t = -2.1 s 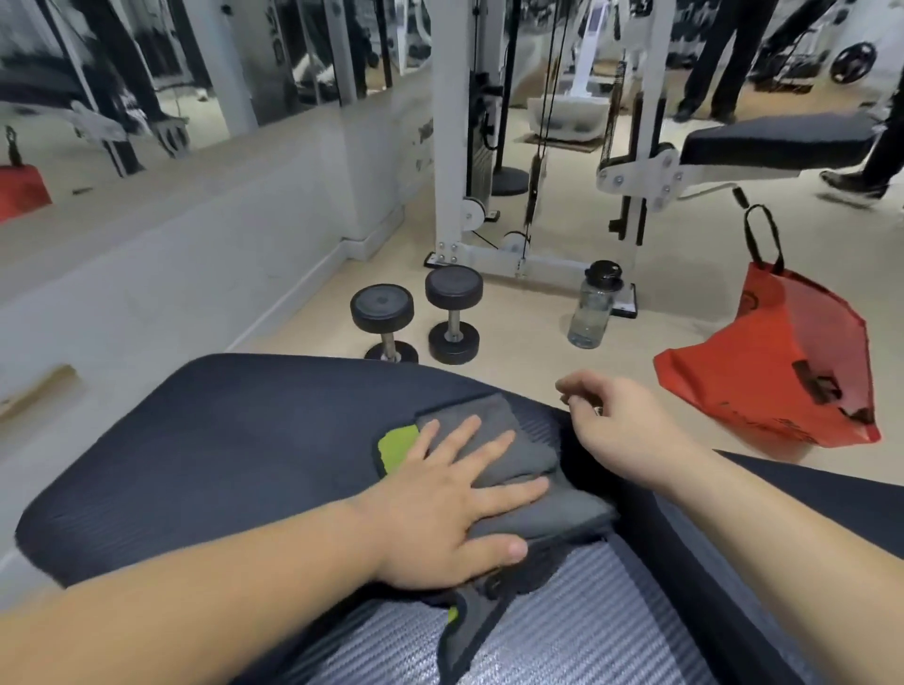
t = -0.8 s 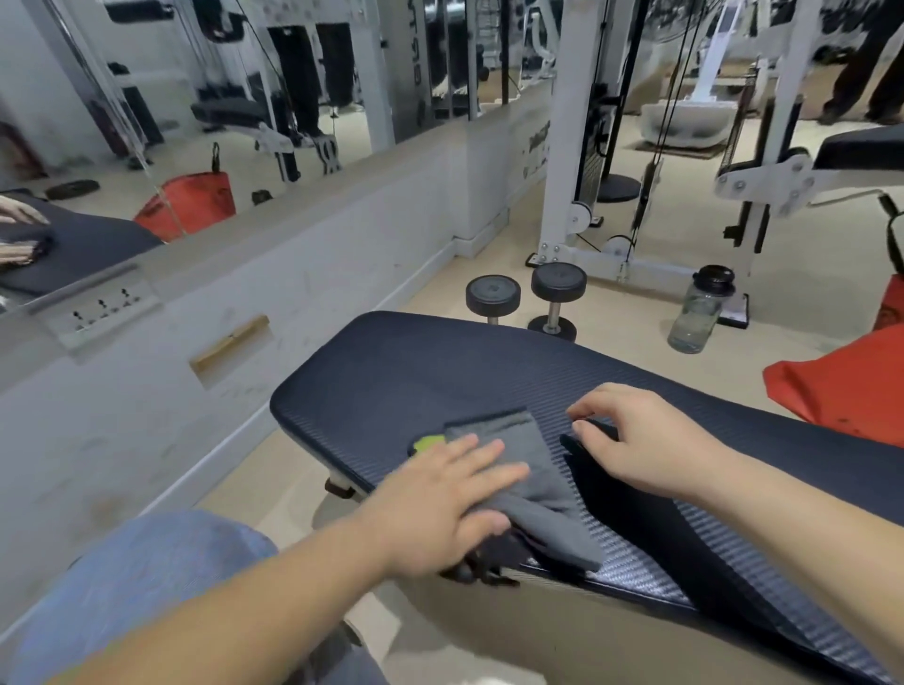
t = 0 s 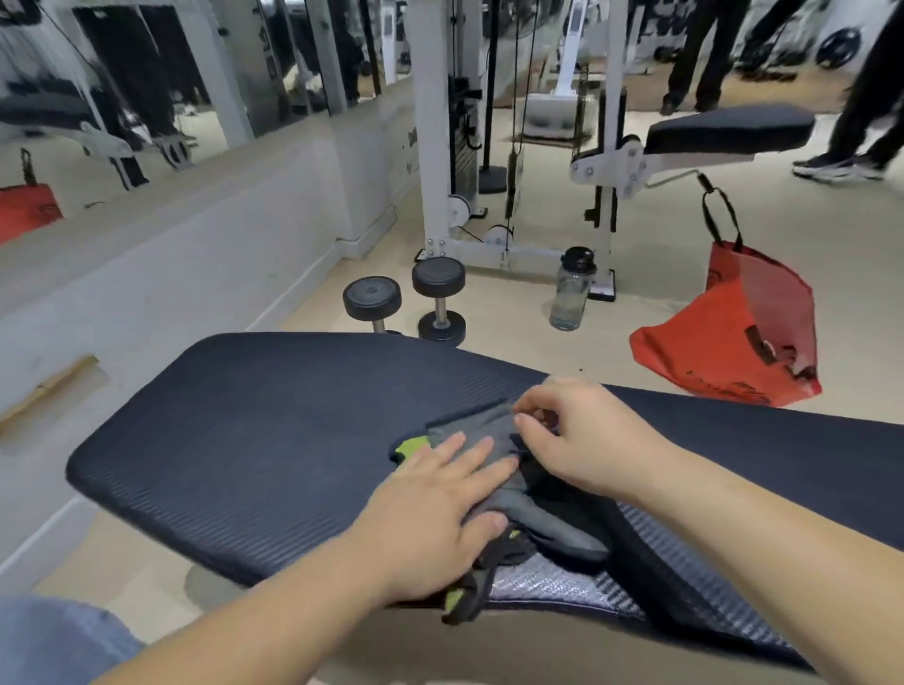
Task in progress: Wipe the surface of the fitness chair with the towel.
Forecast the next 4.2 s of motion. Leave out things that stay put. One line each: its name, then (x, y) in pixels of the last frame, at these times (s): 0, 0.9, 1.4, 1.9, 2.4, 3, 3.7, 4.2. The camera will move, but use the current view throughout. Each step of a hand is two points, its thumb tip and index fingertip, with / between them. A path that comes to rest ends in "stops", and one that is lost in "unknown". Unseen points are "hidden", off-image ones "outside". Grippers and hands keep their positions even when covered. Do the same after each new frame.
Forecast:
gray and green towel: (494, 487) (662, 420) (869, 467) outside outside outside outside (809, 455)
left hand: (502, 503)/(512, 442) (550, 424)/(578, 401) (696, 447)/(725, 425) (869, 475)/(883, 451) (894, 520)/outside outside (769, 398)/(783, 384) (642, 385)/(674, 374)
right hand: (516, 416)/(512, 422) (657, 409)/(669, 388) (859, 458)/(881, 451) outside outside outside outside (754, 383)/(768, 396)

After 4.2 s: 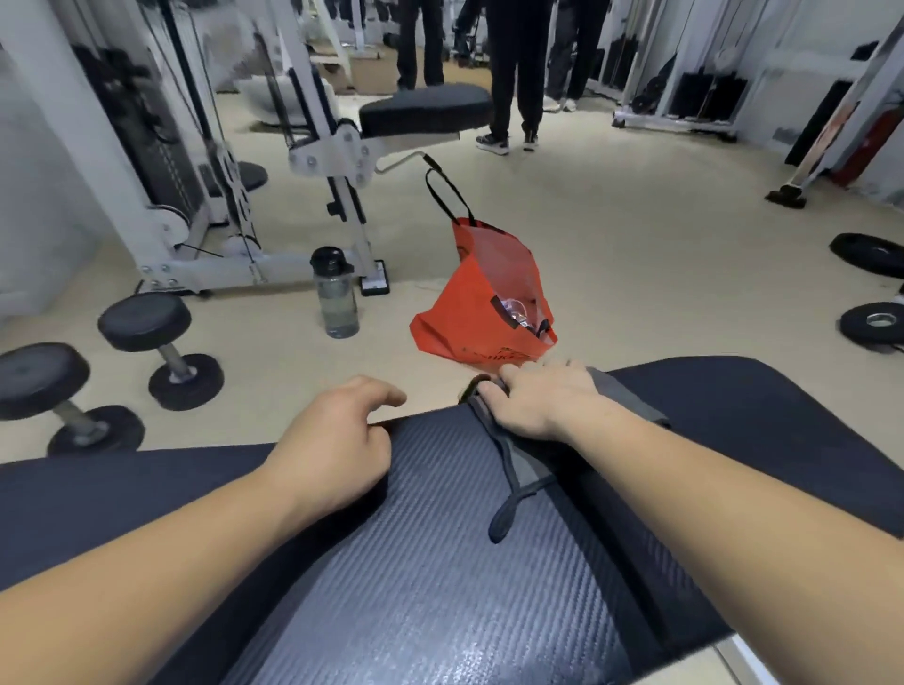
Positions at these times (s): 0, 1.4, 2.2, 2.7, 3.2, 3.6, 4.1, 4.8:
gray and green towel: (544, 431) (96, 488) outside outside outside outside outside (714, 604)
left hand: (365, 427)/(402, 398) (89, 448)/(101, 441) outside outside outside outside outside (615, 677)/outside
right hand: (484, 377)/(506, 379) (148, 418)/(140, 414) outside outside outside outside outside (743, 600)/(792, 644)

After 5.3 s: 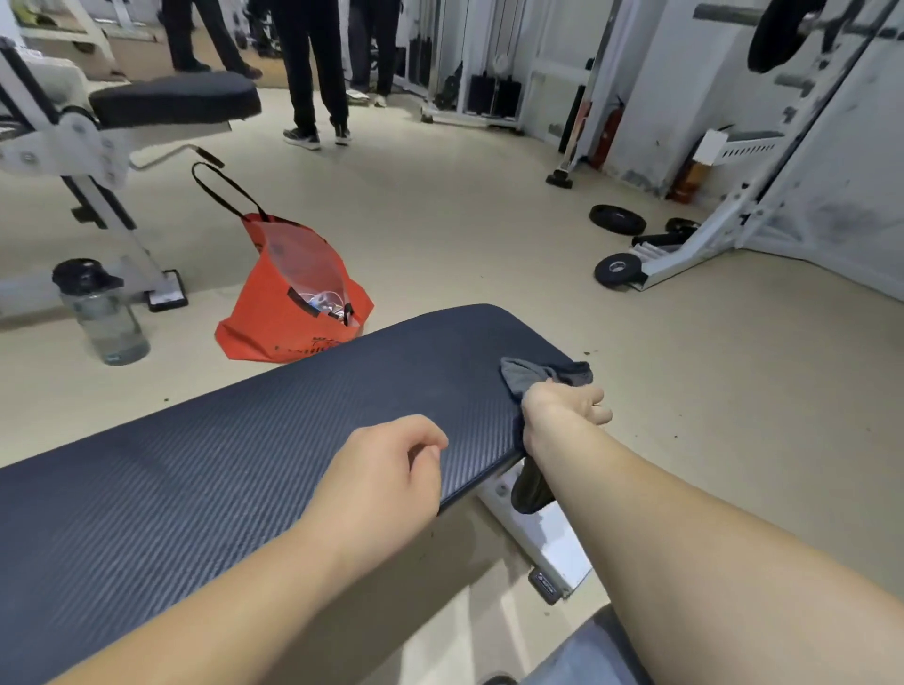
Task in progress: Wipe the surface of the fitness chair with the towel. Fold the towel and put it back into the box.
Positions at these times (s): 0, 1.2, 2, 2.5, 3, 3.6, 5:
gray and green towel: (544, 388) (446, 298) outside outside hidden outside outside
left hand: (426, 447)/(446, 453) (363, 382)/(380, 378) outside outside unknown
right hand: (555, 382)/(582, 399) (450, 287)/(458, 298) outside outside outside outside outside

